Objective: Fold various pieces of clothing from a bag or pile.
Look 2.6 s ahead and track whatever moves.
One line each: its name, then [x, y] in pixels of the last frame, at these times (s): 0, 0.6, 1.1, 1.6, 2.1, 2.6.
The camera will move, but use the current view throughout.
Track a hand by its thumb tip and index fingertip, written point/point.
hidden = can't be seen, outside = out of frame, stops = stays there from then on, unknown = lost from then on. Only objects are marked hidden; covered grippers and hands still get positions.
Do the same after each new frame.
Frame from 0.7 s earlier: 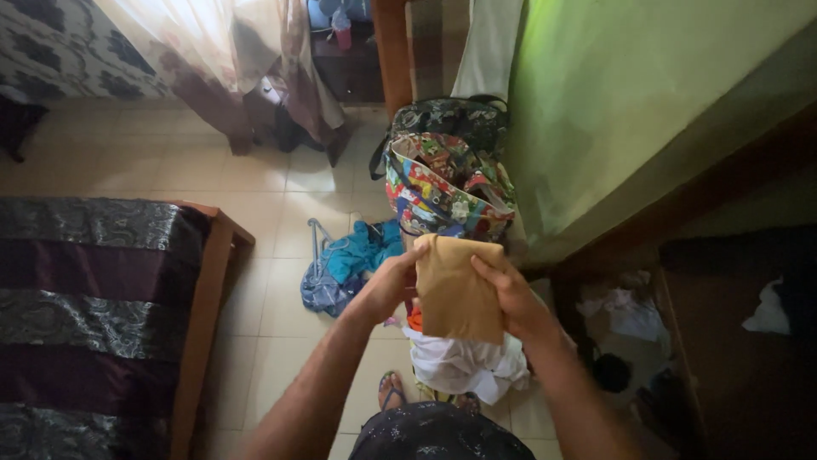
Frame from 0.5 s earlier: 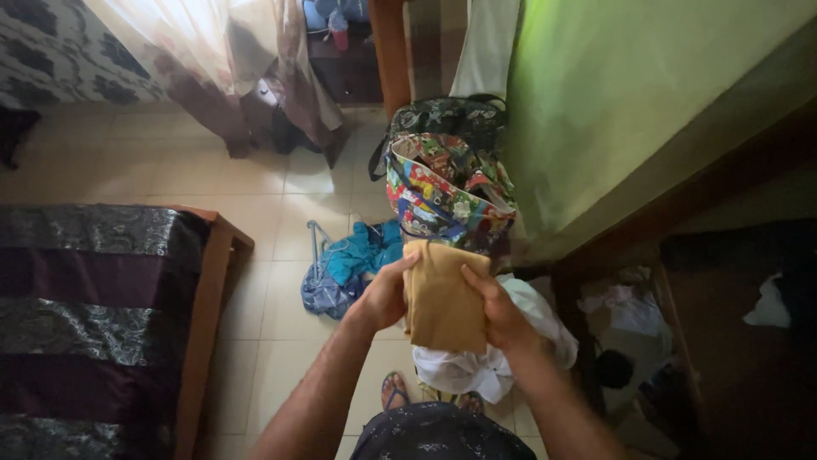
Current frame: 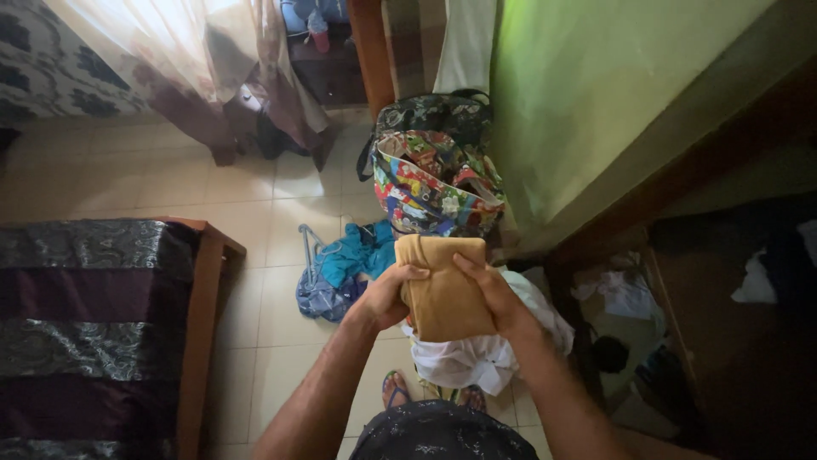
folded tan garment: [446, 287] [482, 283] [510, 286] [528, 294] [534, 281] [526, 301]
left hand: [425, 271]/[442, 264] [475, 278]/[474, 274] [508, 288]/[514, 281] [521, 293]/[540, 278] [522, 268]/[532, 265] [490, 267]/[499, 270]
right hand: [459, 258]/[450, 256] [497, 251]/[486, 245] [524, 252]/[516, 248] [545, 273]/[544, 241] [551, 271]/[530, 262] [546, 292]/[527, 280]

